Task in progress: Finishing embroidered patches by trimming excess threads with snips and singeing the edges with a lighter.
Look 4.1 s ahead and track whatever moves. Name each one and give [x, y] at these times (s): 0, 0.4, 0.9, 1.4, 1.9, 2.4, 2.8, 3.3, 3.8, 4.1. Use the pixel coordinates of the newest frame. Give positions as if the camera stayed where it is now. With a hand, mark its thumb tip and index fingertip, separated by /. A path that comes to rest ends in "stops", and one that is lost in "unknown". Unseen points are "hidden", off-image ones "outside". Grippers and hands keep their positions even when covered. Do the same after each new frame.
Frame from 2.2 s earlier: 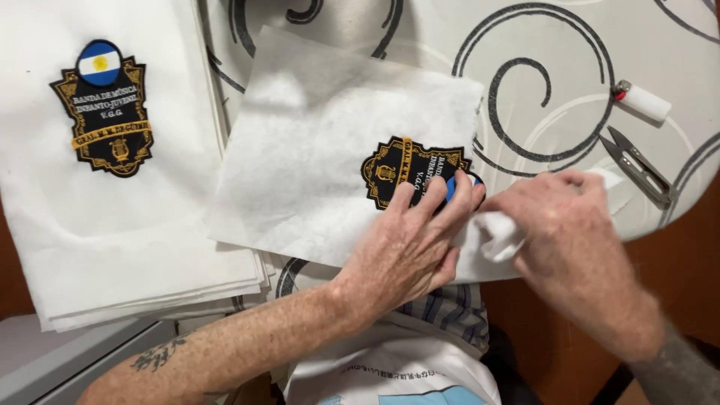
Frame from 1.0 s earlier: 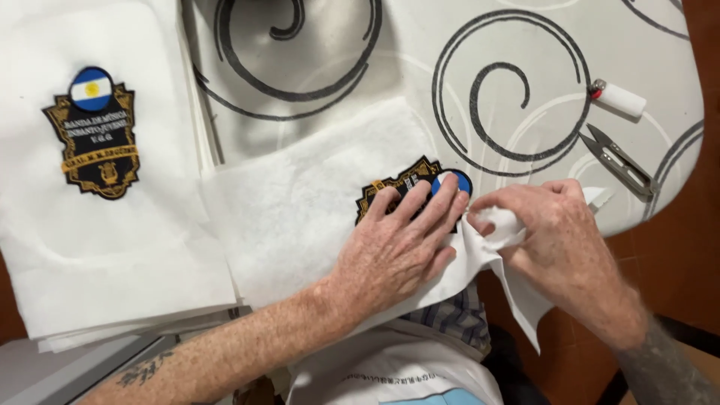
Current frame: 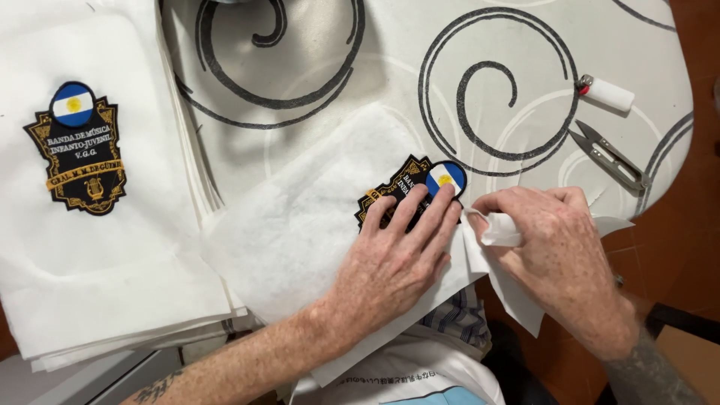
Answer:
black and gold embroidered patch: [412, 201] [410, 202] [412, 202] [420, 218] [408, 209] [408, 208] [411, 205] [412, 206] [411, 187] [411, 188]
white tear-away backing sheet: [349, 236] [346, 238] [348, 239] [386, 271] [395, 279] [391, 276] [392, 274] [395, 276] [405, 264] [404, 263]
left hand: [451, 253]/[458, 202] [453, 256]/[457, 201] [449, 258]/[460, 200] [446, 256]/[453, 194] [437, 243]/[443, 184] [442, 265]/[440, 208] [439, 262]/[437, 223] [436, 263]/[439, 225] [438, 262]/[441, 208] [442, 266]/[441, 208]
right hand: [470, 227]/[478, 213] [477, 235]/[477, 209] [471, 232]/[476, 216] [466, 226]/[478, 206] [458, 241]/[455, 216] [450, 230]/[454, 214] [457, 236]/[451, 216] [467, 239]/[453, 228] [473, 229]/[460, 201] [473, 233]/[449, 205]

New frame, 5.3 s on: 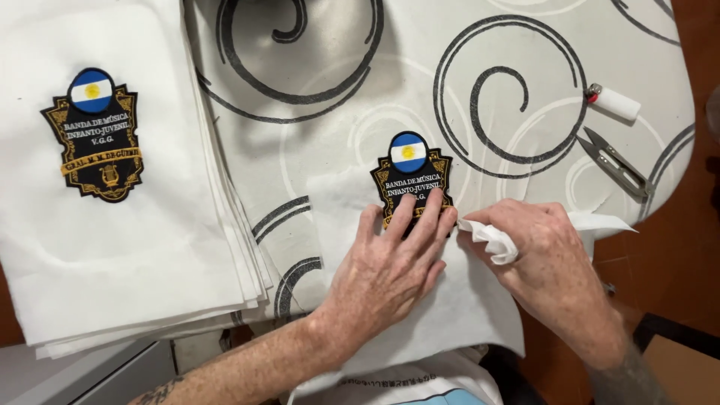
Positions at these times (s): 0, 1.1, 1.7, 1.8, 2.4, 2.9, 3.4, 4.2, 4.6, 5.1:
black and gold embroidered patch: [414, 191] [404, 191] [397, 204] [394, 206] [396, 207] [398, 206] [396, 214] [393, 211] stops
white tear-away backing sheet: [425, 268] [443, 275] [457, 285] [459, 288] [467, 286] [474, 278] [483, 267] [476, 266] [476, 264] [472, 259]
left hand: [447, 268]/[451, 206] [439, 259]/[449, 204] [441, 258]/[443, 211] [445, 262]/[442, 209] [445, 260]/[442, 205] [448, 265]/[444, 203] [428, 256]/[439, 209] [420, 258]/[440, 216] [431, 268]/[439, 214] [426, 278]/[435, 221]
right hand: [459, 244]/[468, 231] [466, 247]/[470, 212] [457, 235]/[464, 215] [455, 237]/[464, 215] [444, 223]/[467, 227] [457, 255]/[466, 242] [472, 254]/[462, 223] [459, 261]/[454, 236] [449, 266]/[456, 238] [449, 252]/[448, 218]

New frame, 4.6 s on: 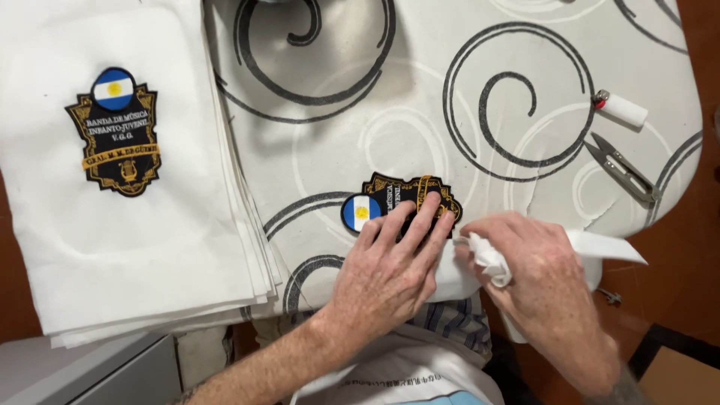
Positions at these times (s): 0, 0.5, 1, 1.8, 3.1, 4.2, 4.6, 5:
black and gold embroidered patch: [402, 210] [398, 211] [395, 212] [373, 224] [422, 227] [427, 221] stops
white tear-away backing sheet: [484, 266] [480, 260] [476, 262] [470, 204] [405, 127] [401, 130] [402, 132] [410, 134]
left hand: [439, 269]/[447, 215] [434, 278]/[443, 222] [435, 280]/[438, 221] [419, 280]/[402, 225] [447, 276]/[451, 268] [458, 273]/[456, 262] [459, 268]/[457, 264] [458, 272]/[458, 269]
right hand: [456, 268]/[464, 240] [457, 254]/[456, 221] [449, 256]/[455, 231] [496, 89]/[436, 57] [469, 277]/[465, 267] [462, 275]/[465, 261] [470, 275]/[466, 261] [466, 268]/[469, 261]

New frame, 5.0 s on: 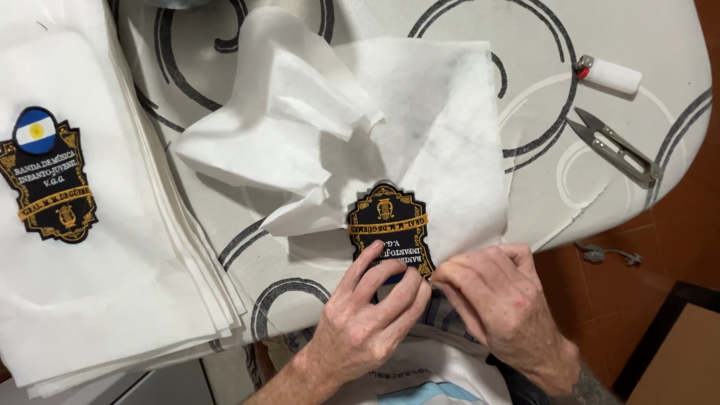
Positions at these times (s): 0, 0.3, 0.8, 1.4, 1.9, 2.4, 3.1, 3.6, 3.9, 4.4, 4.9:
black and gold embroidered patch: [389, 236] [390, 238] [391, 240] [391, 242] [395, 242] [389, 239] [389, 243] [390, 252] stops
left hand: [419, 294]/[424, 287] [421, 297]/[424, 286] [423, 301]/[430, 285] [414, 304]/[426, 287] [420, 294]/[426, 281] [414, 302]/[426, 283] [421, 292]/[423, 271] [415, 296]/[422, 279] [411, 305]/[423, 284] [411, 299]/[422, 280] [410, 289]/[419, 247]
right hand: [438, 280]/[441, 271] [446, 288]/[445, 270] [442, 278]/[444, 269] [441, 284]/[443, 269] [448, 273]/[451, 257] [445, 277]/[440, 258] [448, 270]/[437, 239] [444, 268]/[445, 250] [448, 269]/[435, 256] [441, 265]/[436, 250] [432, 258]/[438, 250]

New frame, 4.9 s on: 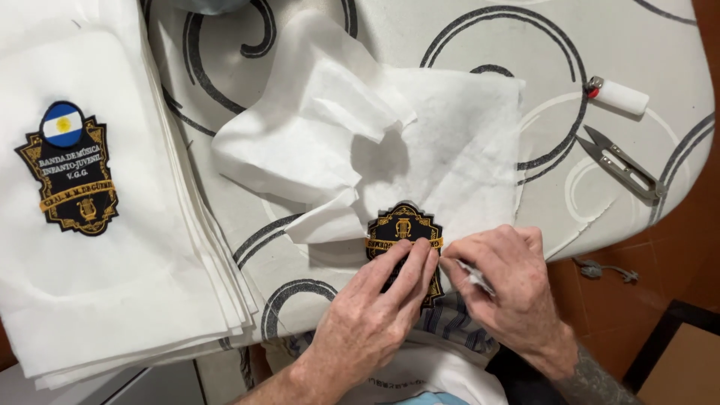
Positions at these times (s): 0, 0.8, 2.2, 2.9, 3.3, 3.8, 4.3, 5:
black and gold embroidered patch: [404, 256] [408, 260] [404, 264] [404, 282] [404, 282] [402, 246] [384, 253] [404, 273]
white tear-away backing sheet: [382, 149] [386, 154] [373, 160] [438, 30] outside outside outside outside
white lighter with red button: [619, 96] [619, 96] [619, 96] [619, 96] [619, 96] [619, 96] [619, 96] [672, 102]
left hand: [423, 294]/[433, 253] [426, 292]/[436, 246] [434, 274]/[441, 242] [402, 239]/[379, 181] [425, 283]/[401, 196] [375, 234]/[370, 226] [374, 251]/[366, 195] [403, 277]/[395, 212]
right hand: [443, 265]/[450, 257] [448, 254]/[455, 240] [456, 224]/[453, 220] [595, 66]/[603, 50] unknown

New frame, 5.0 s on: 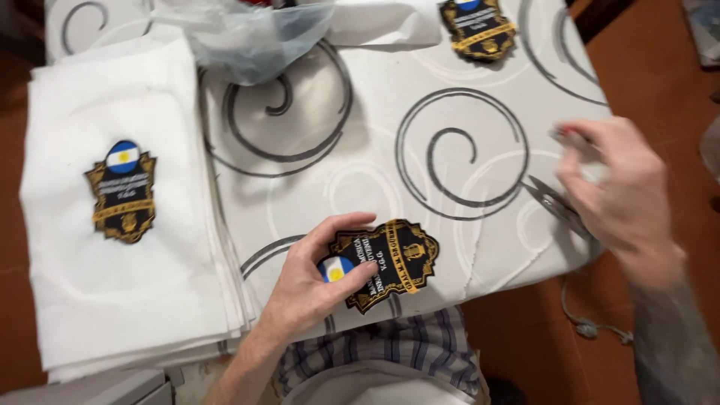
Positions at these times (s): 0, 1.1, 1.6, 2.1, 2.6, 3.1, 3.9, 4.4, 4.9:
black and gold embroidered patch: [378, 263] [371, 245] [371, 241] [374, 239] [373, 241] [376, 243] [395, 240] [374, 233] [382, 234]
white lighter with red button: [583, 149] [464, 252] [465, 259] [421, 280] [424, 275] [440, 264] [481, 279] [457, 269] [438, 277]
left hand: [377, 265]/[373, 216] [376, 259]/[358, 225] [377, 256]/[356, 222] [378, 256]/[358, 224] [376, 256]/[357, 227] [378, 258]/[357, 228] [390, 270]/[376, 242] [400, 250]/[393, 227] [404, 250]/[398, 229]
right hand: [565, 157]/[566, 136] [452, 261]/[471, 250] [448, 264]/[476, 267] [407, 286]/[437, 286] [409, 280]/[443, 283] [421, 272]/[454, 276] [446, 262]/[453, 281] [443, 269]/[469, 269] [423, 282]/[454, 284]

